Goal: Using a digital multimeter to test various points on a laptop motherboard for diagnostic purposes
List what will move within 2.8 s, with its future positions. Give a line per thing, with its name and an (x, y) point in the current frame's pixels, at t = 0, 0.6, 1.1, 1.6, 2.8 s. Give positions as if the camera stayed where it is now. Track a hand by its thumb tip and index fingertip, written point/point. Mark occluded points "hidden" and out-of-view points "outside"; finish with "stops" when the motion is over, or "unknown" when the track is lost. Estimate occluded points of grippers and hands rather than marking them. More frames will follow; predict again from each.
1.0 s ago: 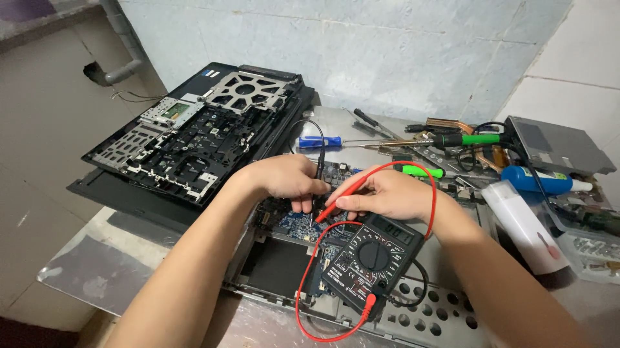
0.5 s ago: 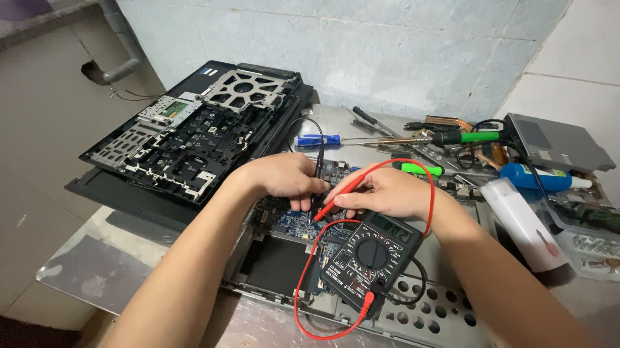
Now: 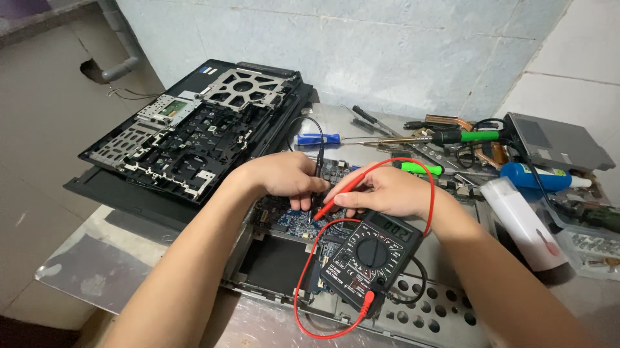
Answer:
black multimeter probe: (318, 179) (317, 178) (316, 177) (318, 177) (288, 177)
left hand: (326, 187)/(318, 198) (326, 187)/(318, 198) (325, 188)/(317, 197) (327, 188)/(318, 197) (298, 208)/(306, 201)

